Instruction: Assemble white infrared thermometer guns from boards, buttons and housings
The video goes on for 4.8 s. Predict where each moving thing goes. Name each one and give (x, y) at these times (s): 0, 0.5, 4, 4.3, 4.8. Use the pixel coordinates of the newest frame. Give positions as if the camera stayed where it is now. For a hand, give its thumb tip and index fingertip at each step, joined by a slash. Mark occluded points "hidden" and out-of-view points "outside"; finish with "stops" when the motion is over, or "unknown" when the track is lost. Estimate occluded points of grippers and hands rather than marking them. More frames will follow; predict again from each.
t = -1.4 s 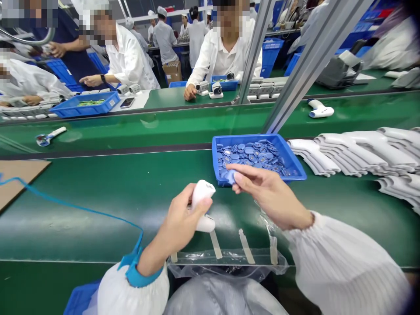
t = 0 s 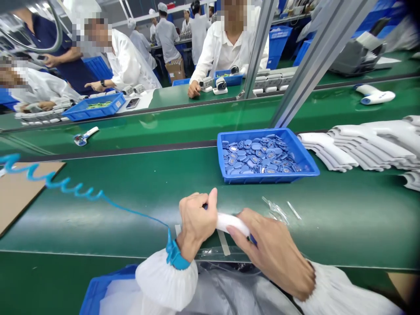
white thermometer gun: (226, 223) (212, 209) (325, 110) stops
thermometer body with circuit board: (85, 136) (85, 136) (157, 119) (181, 135) (248, 221)
blue oval cover: (253, 239) (233, 219) hidden hidden hidden
left hand: (216, 190)/(212, 215) (191, 178)/(197, 198) (160, 116)/(160, 118) (177, 142)/(178, 149) (235, 225)/(230, 210)
right hand: (230, 225)/(243, 235) (217, 209)/(219, 221) (232, 210)/(233, 204) (253, 205)/(249, 194) (242, 233)/(236, 236)

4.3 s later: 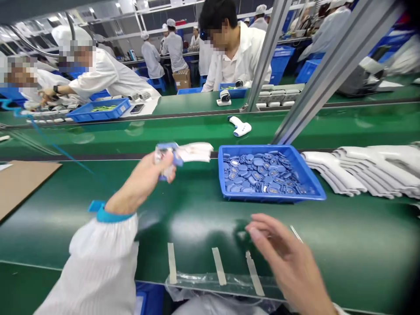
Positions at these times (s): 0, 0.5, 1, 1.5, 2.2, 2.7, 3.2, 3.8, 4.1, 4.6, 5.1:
thermometer body with circuit board: (180, 155) (250, 271) (252, 293) (250, 278) (267, 256) (249, 252) (243, 270) outside hidden outside hidden
white housing shell: hidden hidden hidden hidden (355, 172) (311, 223) (240, 250) (227, 269) (222, 268) (228, 268) (233, 268)
left hand: (177, 155)/(177, 162) (233, 252)/(229, 233) (241, 252)/(231, 238) (227, 242)/(222, 239) (228, 233)/(226, 226) (223, 223)/(229, 226) (240, 254)/(234, 243) (234, 276)/(240, 272) (234, 269)/(233, 258) (238, 268)/(241, 251) (246, 270)/(243, 253)
right hand: (255, 232)/(250, 217) (241, 264)/(235, 265) (254, 257)/(241, 243) (279, 251)/(278, 264) (337, 168)/(346, 169) (329, 240)/(333, 221) (243, 252)/(238, 233) (223, 226)/(233, 259) (225, 223)/(234, 259) (234, 223)/(239, 258) (228, 217)/(239, 249)

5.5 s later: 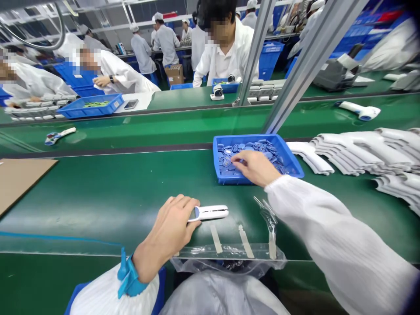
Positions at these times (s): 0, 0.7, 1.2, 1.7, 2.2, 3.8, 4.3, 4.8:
thermometer body with circuit board: (206, 213) (204, 197) (216, 198) (221, 201) (221, 212) (177, 174) (185, 119) (185, 119)
thermometer body with circuit board: (60, 136) (60, 136) (60, 136) (60, 136) (60, 136) (60, 136) (60, 136) (166, 113)
white housing shell: (209, 216) (204, 197) (218, 199) (223, 201) (221, 213) (177, 176) hidden hidden
blue oval cover: hidden (239, 170) (233, 191) (240, 202) (246, 213) (196, 161) hidden hidden
left hand: (196, 219)/(199, 210) (211, 195)/(208, 196) (224, 204)/(223, 194) (225, 205)/(230, 193) (215, 198)/(212, 206) (170, 168)/(165, 174) (143, 139)/(136, 137) (149, 124)/(148, 127)
right hand: (235, 163)/(232, 163) (242, 168)/(237, 168) (238, 187)/(230, 187) (229, 200)/(223, 189) (231, 213)/(231, 214) unknown

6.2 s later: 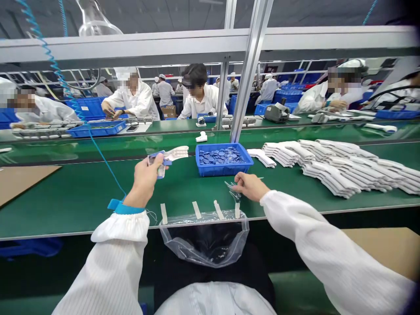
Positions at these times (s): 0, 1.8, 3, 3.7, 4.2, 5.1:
thermometer body with circuit board: (167, 158) (193, 165) (187, 169) (184, 163) (186, 156) (195, 168)
white housing shell: hidden hidden (192, 180) (189, 178) (189, 169) (198, 179)
blue oval cover: hidden hidden hidden hidden (197, 161) (210, 177)
left hand: (164, 154)/(165, 157) (195, 170)/(200, 178) (200, 186)/(197, 184) (182, 181)/(180, 179) (195, 175)/(190, 174) (198, 174)/(194, 178)

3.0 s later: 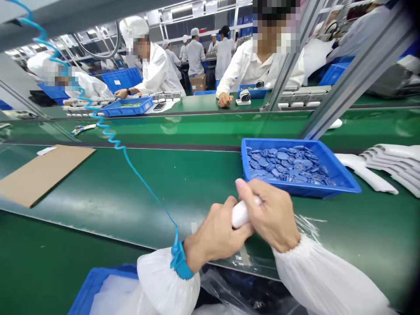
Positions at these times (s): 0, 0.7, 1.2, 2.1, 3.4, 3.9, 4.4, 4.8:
thermometer body with circuit board: (244, 211) (235, 191) (244, 189) (256, 207) (227, 192) (229, 114) stops
white housing shell: (243, 214) (231, 196) (240, 195) (252, 211) (211, 199) hidden hidden hidden
blue oval cover: hidden hidden (257, 186) (277, 214) (240, 198) hidden hidden hidden
left hand: (256, 225)/(247, 214) (221, 200)/(219, 196) (247, 203)/(239, 199) (254, 204)/(243, 205) (205, 177)/(198, 184) (195, 129)/(192, 132) (220, 159)/(217, 153) (220, 159)/(217, 150)
right hand: (244, 181)/(250, 206) (258, 158)/(261, 155) (256, 191)/(247, 184) (264, 213)/(262, 213) (264, 210)/(258, 197) (266, 212)/(251, 203) (238, 196)/(228, 194) (237, 195)/(228, 194)

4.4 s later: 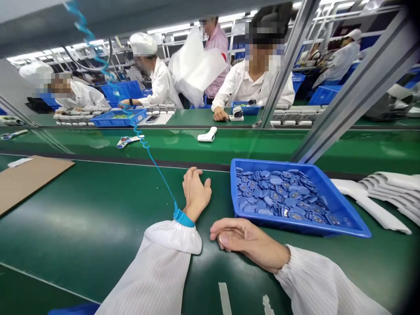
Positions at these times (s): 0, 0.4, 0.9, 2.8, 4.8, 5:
thermometer body with circuit board: (129, 141) (129, 141) (129, 141) (191, 129) (257, 290) (264, 295)
white housing shell: (371, 204) (371, 204) (371, 204) (371, 204) hidden (262, 291)
left hand: (208, 181)/(205, 174) (208, 182)/(204, 171) (207, 181)/(203, 173) (179, 137)/(177, 140) (246, 250)/(256, 264) (267, 286)/(259, 268)
right hand: (221, 239)/(211, 232) (221, 237)/(212, 232) (222, 238)/(212, 231) (230, 229)/(216, 229) unknown

